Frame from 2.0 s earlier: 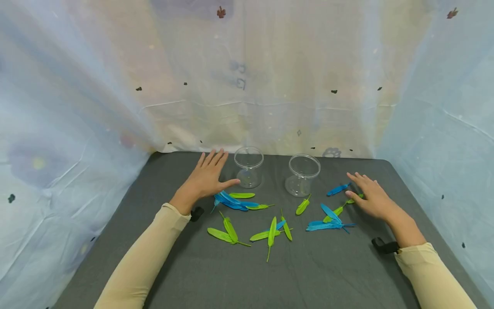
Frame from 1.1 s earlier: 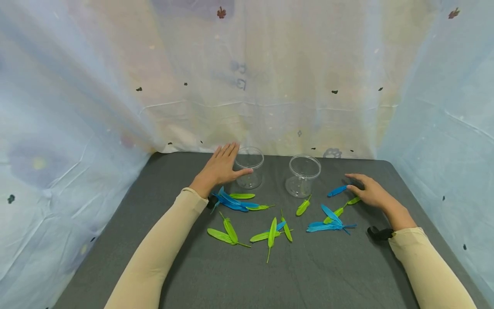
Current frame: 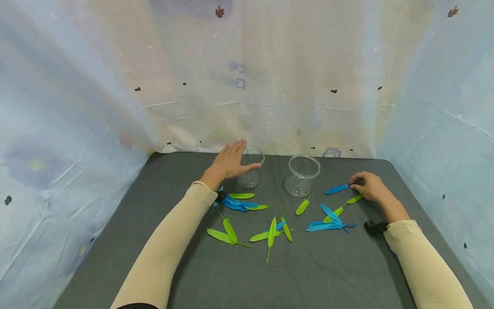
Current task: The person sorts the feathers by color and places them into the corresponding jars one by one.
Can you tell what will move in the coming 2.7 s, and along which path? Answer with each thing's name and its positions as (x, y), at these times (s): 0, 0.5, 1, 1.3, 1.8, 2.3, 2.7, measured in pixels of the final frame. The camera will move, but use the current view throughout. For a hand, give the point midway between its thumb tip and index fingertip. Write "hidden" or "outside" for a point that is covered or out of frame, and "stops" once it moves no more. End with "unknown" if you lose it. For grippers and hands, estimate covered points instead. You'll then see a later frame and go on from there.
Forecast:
blue feather: (337, 189) (335, 184) (340, 174) (342, 169) (337, 155) (318, 158) (305, 153)
right hand: (349, 186) (349, 187) (352, 181) (354, 177) (351, 164) (336, 159) (322, 151)

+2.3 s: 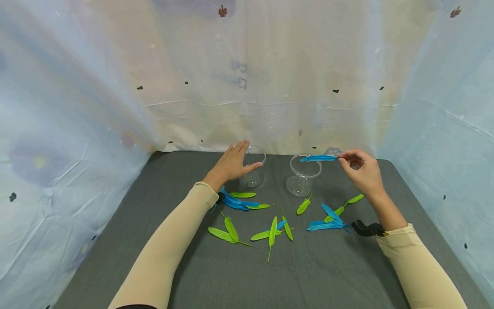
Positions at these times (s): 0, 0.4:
blue feather: (320, 158) (307, 153)
right hand: (338, 159) (324, 150)

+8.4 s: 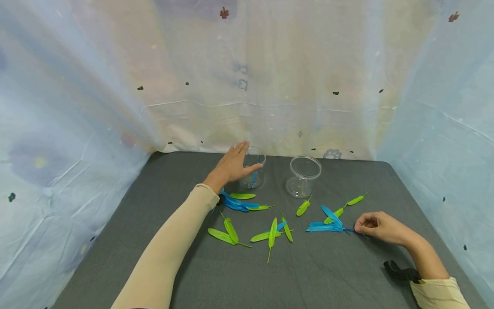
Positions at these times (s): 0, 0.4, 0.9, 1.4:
blue feather: (329, 228) (326, 226) (321, 208) (311, 196)
right hand: (354, 231) (353, 225) (348, 210) (336, 192)

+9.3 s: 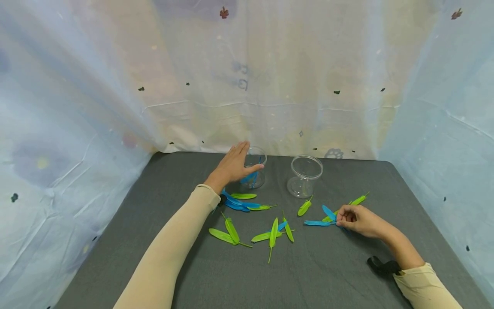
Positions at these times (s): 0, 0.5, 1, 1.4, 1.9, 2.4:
blue feather: (318, 223) (318, 216) (318, 207) (319, 201) (308, 178) (297, 168)
right hand: (336, 224) (336, 221) (333, 217) (333, 209) (325, 186) (314, 177)

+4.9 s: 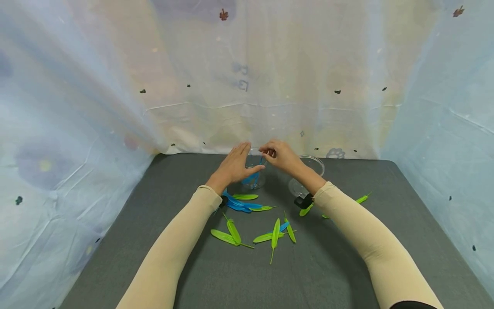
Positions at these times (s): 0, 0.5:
right hand: (258, 154) (268, 157)

